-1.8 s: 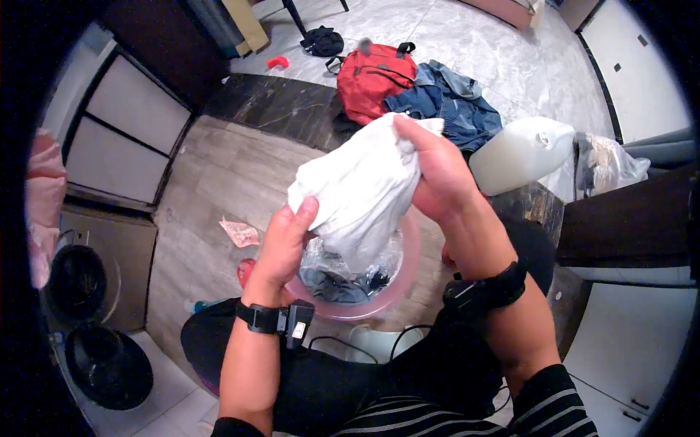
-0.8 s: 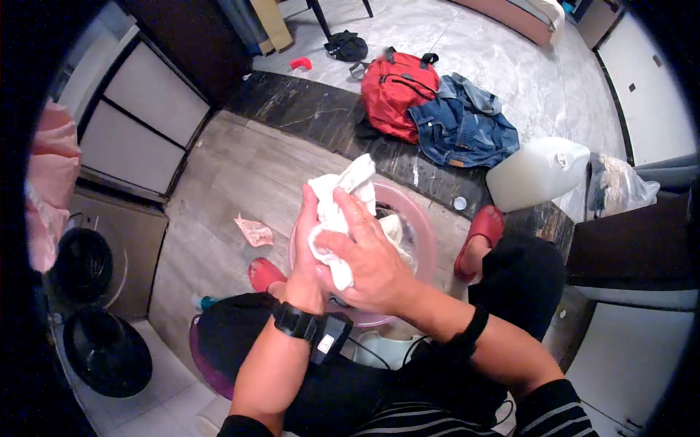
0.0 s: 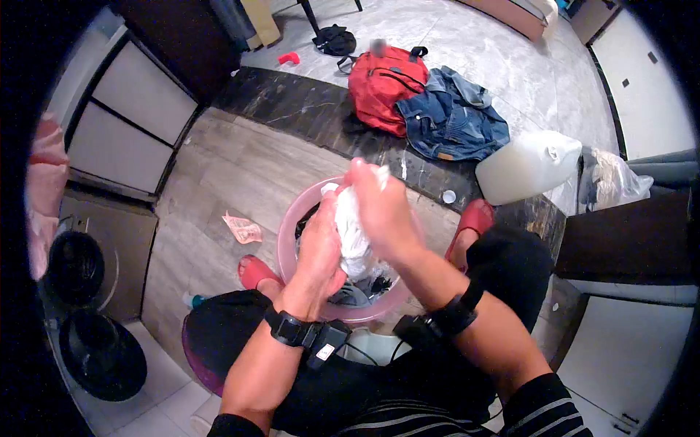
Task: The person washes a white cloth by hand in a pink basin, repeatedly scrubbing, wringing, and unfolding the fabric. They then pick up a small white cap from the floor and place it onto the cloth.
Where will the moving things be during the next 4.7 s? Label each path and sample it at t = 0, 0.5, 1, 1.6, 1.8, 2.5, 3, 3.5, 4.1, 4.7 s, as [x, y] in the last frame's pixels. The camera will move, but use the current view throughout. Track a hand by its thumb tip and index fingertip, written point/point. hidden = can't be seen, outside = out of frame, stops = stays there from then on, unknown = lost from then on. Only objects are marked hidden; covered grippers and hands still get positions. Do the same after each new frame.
white cloth: [350, 224] [351, 198] [394, 187] [383, 179] [381, 180] [321, 219] [335, 195] [344, 196] [359, 200] [361, 195]
left hand: [331, 195]/[354, 188] [354, 219]/[342, 186] [347, 244]/[347, 226] [314, 216]/[331, 197] [312, 205]/[331, 190] [296, 201]/[324, 187] [291, 181]/[325, 172] [311, 186]/[335, 190] [343, 214]/[364, 216] [345, 214]/[363, 214]
right hand: [349, 171]/[347, 182] [343, 207]/[354, 173] [431, 126]/[412, 122] [449, 126]/[428, 122] [436, 129]/[416, 125] [297, 243]/[320, 192] [346, 186]/[345, 177] [357, 183]/[348, 183] [341, 203]/[351, 185] [337, 205]/[347, 183]

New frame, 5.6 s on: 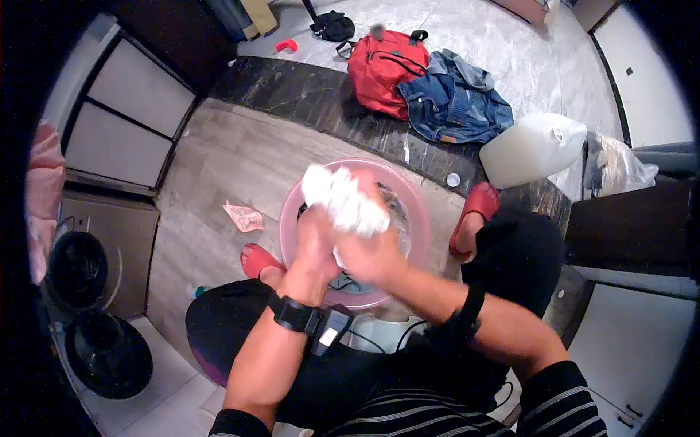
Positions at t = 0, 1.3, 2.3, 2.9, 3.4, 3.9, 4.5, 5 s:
white cloth: [343, 200] [362, 170] [351, 207] [370, 184] [351, 205] [374, 170] [340, 195] [306, 220]
left hand: [326, 192]/[347, 181] [343, 188]/[369, 186] [336, 197]/[357, 188] [346, 194]/[372, 192] [329, 194]/[356, 188] [319, 175]/[349, 180] [256, 170]/[301, 165] [278, 175]/[320, 170]
right hand: [326, 225]/[335, 183] [330, 205]/[339, 179] [332, 208]/[345, 183] [339, 198]/[350, 175] [331, 205]/[338, 182] [416, 116]/[407, 110] [405, 150]/[393, 153] [342, 235]/[331, 205]

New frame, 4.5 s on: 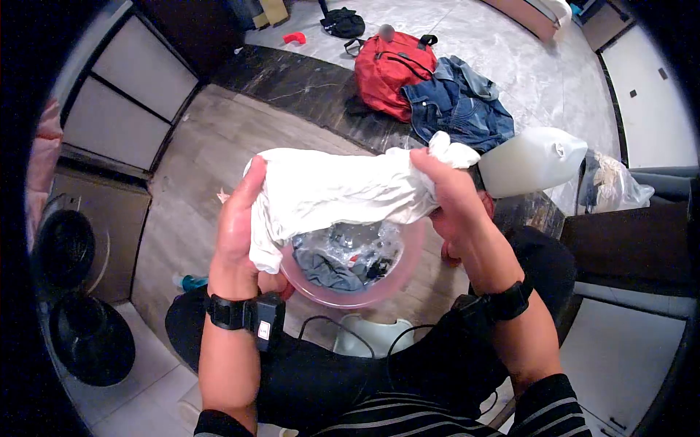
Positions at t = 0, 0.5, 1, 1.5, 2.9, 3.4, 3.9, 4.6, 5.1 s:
white cloth: [345, 191] [308, 214] [316, 218] [331, 206] [336, 225] [339, 189] [405, 169] [370, 188] [344, 193]
left hand: [260, 157]/[307, 156] [283, 165]/[327, 163] [276, 167]/[324, 159] [262, 170]/[300, 159] [335, 221]/[341, 195] [281, 172]/[290, 165] [305, 194]/[315, 199] [275, 164]/[270, 148] [273, 176]/[270, 161]
right hand: [413, 151]/[399, 153] [345, 231]/[334, 201] [350, 223]/[354, 220] [387, 189]/[397, 191] [359, 239]/[363, 219] [390, 187]/[405, 180] [465, 120]/[448, 114] [457, 135]/[462, 126] [420, 209]/[421, 174]

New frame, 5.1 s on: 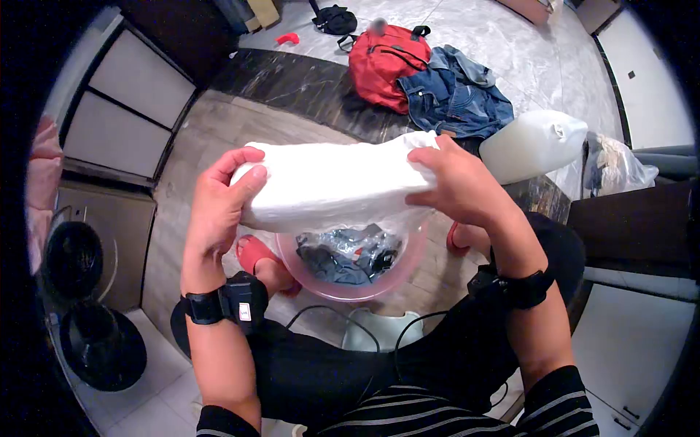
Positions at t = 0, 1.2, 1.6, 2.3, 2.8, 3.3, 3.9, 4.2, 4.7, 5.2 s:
white cloth: [337, 182] [352, 181] [349, 200] [353, 215] [356, 188] [349, 191] [324, 212] [309, 212] [335, 181] [318, 176]
small white cap: [452, 172] [452, 172] [452, 172] [452, 172] [452, 172] [452, 172] [452, 172] [452, 172] [451, 173] [449, 153]
left hand: [265, 170]/[263, 156] [265, 163]/[299, 158] [284, 159]/[326, 156] [324, 171]/[351, 183] [317, 171]/[336, 168] [288, 185]/[322, 177] [276, 193]/[312, 186] [256, 199]/[294, 186] [262, 185]/[292, 182] [260, 184]/[295, 174]
right hand: [416, 195]/[415, 160] [423, 139]/[407, 134] [389, 146]/[357, 163] [325, 182]/[339, 187] [393, 113]/[388, 136] [398, 115]/[387, 139] [396, 127]/[395, 143] [457, 165]/[463, 167] [445, 179]/[458, 163] [444, 156]/[455, 151]

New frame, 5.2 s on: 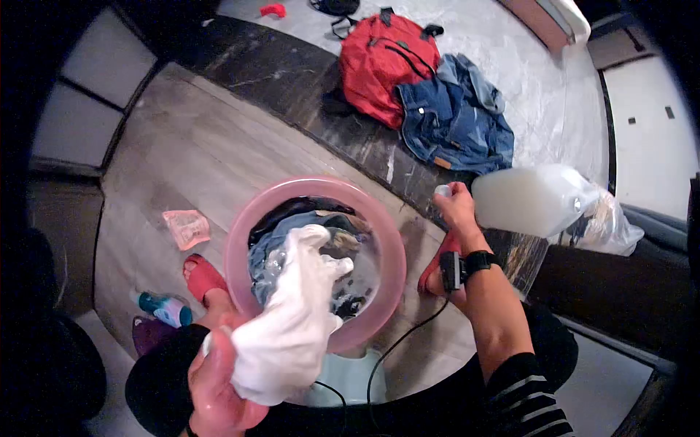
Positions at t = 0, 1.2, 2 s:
white cloth: [290, 317] [225, 430] outside
small white cap: [443, 192] outside outside
left hand: [201, 333]/[252, 312] [161, 389]/[215, 405] [159, 396]/[205, 412]
right hand: [437, 195]/[449, 190] outside outside

